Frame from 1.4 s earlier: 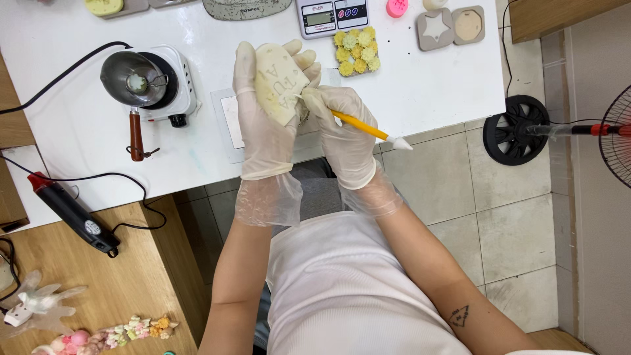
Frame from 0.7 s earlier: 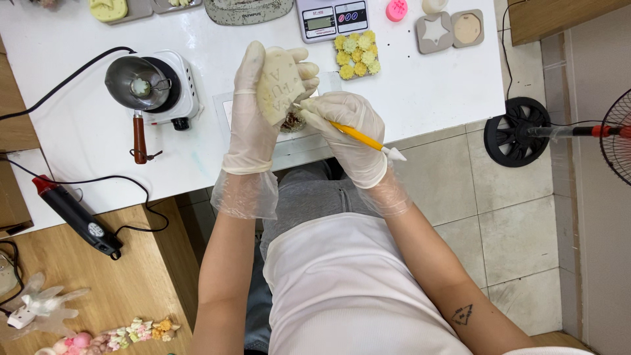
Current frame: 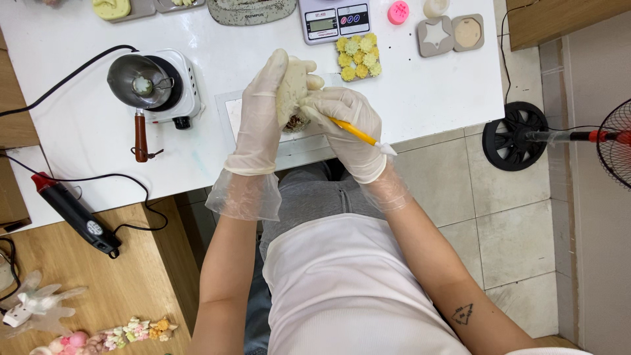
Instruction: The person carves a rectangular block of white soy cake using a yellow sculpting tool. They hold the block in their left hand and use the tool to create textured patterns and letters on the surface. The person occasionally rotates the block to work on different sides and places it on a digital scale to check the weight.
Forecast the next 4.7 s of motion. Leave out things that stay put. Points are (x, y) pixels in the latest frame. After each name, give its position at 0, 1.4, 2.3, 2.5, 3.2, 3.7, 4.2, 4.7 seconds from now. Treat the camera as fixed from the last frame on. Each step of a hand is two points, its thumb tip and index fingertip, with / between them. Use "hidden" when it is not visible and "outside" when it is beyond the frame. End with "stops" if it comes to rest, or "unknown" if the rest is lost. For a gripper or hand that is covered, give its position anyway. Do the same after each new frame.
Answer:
yellow sculpting tool with white tips: (349, 128) (367, 110) (360, 106) (359, 105) (358, 112) (360, 108) (357, 108) (358, 104)
left hand: (274, 54)/(309, 65) (272, 61)/(315, 60) (272, 57)/(315, 58) (244, 45)/(302, 49) (238, 53)/(298, 49) (239, 55)/(296, 50) (243, 57)/(298, 54) (242, 50)/(298, 50)
right hand: (302, 109)/(309, 102) (319, 106)/(316, 101) (317, 106)/(312, 99) (314, 101)/(311, 100) (315, 101)/(310, 98) (315, 97)/(309, 99) (311, 101)/(308, 100) (310, 100)/(308, 102)

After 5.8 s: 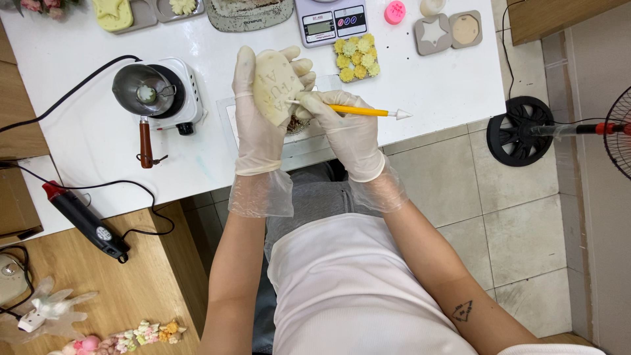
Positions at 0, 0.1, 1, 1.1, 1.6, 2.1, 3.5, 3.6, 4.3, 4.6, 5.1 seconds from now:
cream wax block with carved letters: (276, 87) (275, 87) (274, 84) (275, 83) (282, 85) (288, 89) (268, 94) (266, 95) (269, 100) stops
yellow sculpting tool with white tips: (350, 109) (350, 110) (348, 113) (349, 111) (354, 102) (356, 120) (360, 135) (354, 136) (351, 134) (348, 136) (345, 137)
left hand: (238, 58)/(292, 54) (235, 58)/(291, 52) (231, 54)/(287, 48) (235, 54)/(290, 49) (250, 51)/(305, 55) (266, 57)/(306, 58) (223, 69)/(276, 54) (219, 75)/(270, 55) (226, 85)/(268, 59) stops
right hand: (306, 100)/(302, 97) (307, 99)/(302, 97) (306, 96)/(301, 97) (305, 98)/(300, 98) (310, 98)/(304, 102) (313, 111)/(315, 106) (321, 117)/(316, 116) (313, 117)/(313, 119) (309, 115)/(307, 120) stops

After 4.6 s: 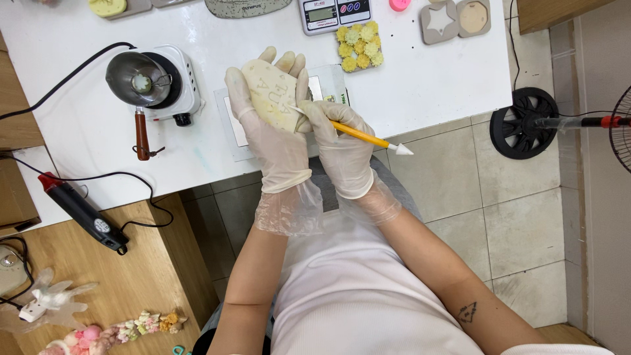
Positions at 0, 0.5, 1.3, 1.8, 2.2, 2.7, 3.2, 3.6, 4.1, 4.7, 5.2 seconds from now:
cream wax block with carved letters: (270, 94) (269, 93) (271, 89) (272, 90) (279, 73) (293, 82) stops
yellow sculpting tool with white tips: (352, 131) (349, 132) (350, 129) (347, 128) (360, 109) (360, 103) (359, 112) (351, 128) (354, 120) (347, 128) (349, 127)
left hand: (226, 80)/(269, 52) (228, 81)/(267, 53) (229, 73)/(273, 49) (232, 76)/(274, 53) (243, 44)/(294, 37) (272, 52)/(320, 53) (283, 49)/(322, 50) stops
right hand: (311, 110)/(308, 111) (307, 108)/(306, 110) (307, 107)/(305, 110) (307, 107)/(305, 107) (318, 95)/(315, 97) (316, 95)/(316, 94) (313, 98)/(315, 92) (307, 110)/(310, 101) (311, 101)/(313, 93) (306, 104)/(310, 100) (309, 104)/(312, 99)

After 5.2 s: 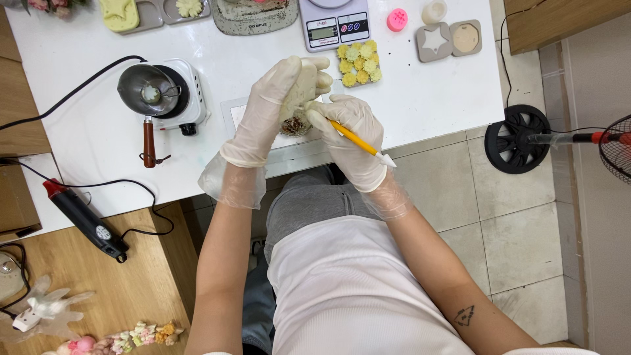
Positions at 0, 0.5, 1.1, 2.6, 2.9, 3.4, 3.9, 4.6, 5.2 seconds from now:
cream wax block with carved letters: (301, 90) (299, 89) (300, 89) (299, 89) (298, 89) (288, 87) (287, 88) (294, 86) (295, 87)
yellow sculpting tool with white tips: (349, 135) (348, 137) (343, 136) (344, 132) (345, 129) (358, 116) (352, 123) (348, 126) (352, 121)
left hand: (291, 61)/(323, 63) (290, 60)/(322, 61) (291, 61)/(322, 64) (291, 61)/(323, 63) (289, 60)/(323, 62) (262, 47)/(318, 58) (266, 48)/(317, 58) (279, 51)/(316, 56) (282, 52)/(317, 55)
right hand: (312, 114)/(314, 109) (310, 114)/(312, 109) (307, 113)/(311, 109) (309, 113)/(312, 110) (309, 113)/(312, 111) (313, 99)/(309, 101) (312, 107)/(315, 102) stops

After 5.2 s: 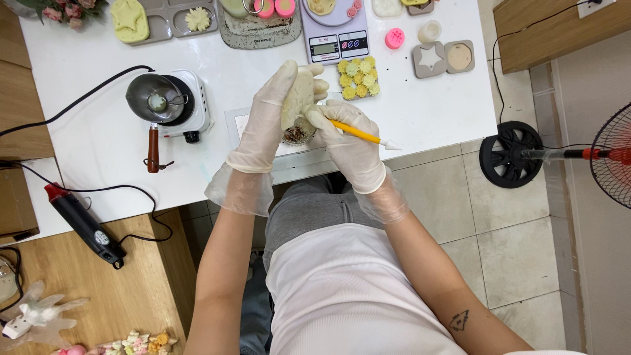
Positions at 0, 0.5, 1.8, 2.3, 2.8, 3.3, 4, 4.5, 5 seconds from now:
cream wax block with carved letters: (298, 97) (298, 97) (283, 98) (288, 99) (300, 102) (299, 97) (297, 100) (295, 95) (290, 94)
yellow sculpting tool with white tips: (351, 130) (351, 131) (361, 121) (355, 109) stops
left hand: (287, 64)/(318, 68) (288, 65)/(320, 68) (249, 63)/(296, 45) (273, 73)/(314, 55) (296, 68)/(329, 70) (297, 64)/(329, 59) (299, 72)/(326, 63) (305, 76)/(319, 59) (262, 58)/(308, 51)
right hand: (313, 118)/(312, 117) (313, 114)/(313, 108) (317, 108)/(312, 108) (309, 99)/(309, 96) (309, 107)/(309, 107) (316, 104)/(316, 102) (308, 109)/(310, 108) (315, 99)/(311, 98) (314, 96)/(312, 94)

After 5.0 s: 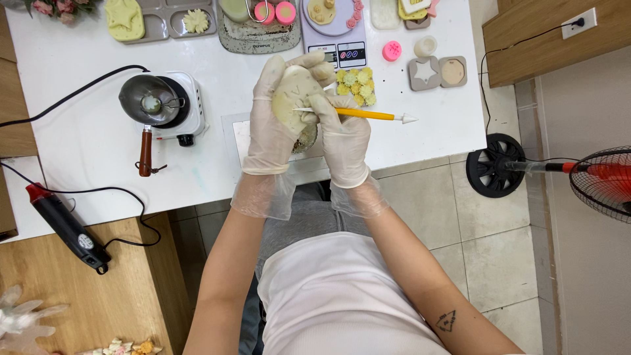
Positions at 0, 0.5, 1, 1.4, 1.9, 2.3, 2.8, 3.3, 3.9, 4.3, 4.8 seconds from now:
yellow sculpting tool with white tips: (357, 113) (353, 110) (349, 111) (346, 111) (358, 106) (354, 103) (349, 108) (352, 105) (347, 110) (343, 111) (350, 108)
left hand: (270, 61)/(316, 57) (278, 61)/(321, 62) (281, 61)/(325, 62) (284, 61)/(328, 62) (267, 56)/(314, 53) (275, 54)/(321, 55) (280, 56)/(327, 59) (278, 56)/(324, 66) (281, 57)/(325, 65) (290, 61)/(325, 71) (286, 57)/(326, 70)
right hand: (318, 101)/(316, 99) (311, 104)/(309, 103) (305, 108)/(305, 109) (303, 115)/(309, 113) (316, 95)/(314, 94) (311, 99)/(309, 101) (304, 112)/(305, 115) (307, 109)/(306, 112) (302, 113)/(305, 114) (301, 118)/(303, 118) (306, 109)/(305, 110)

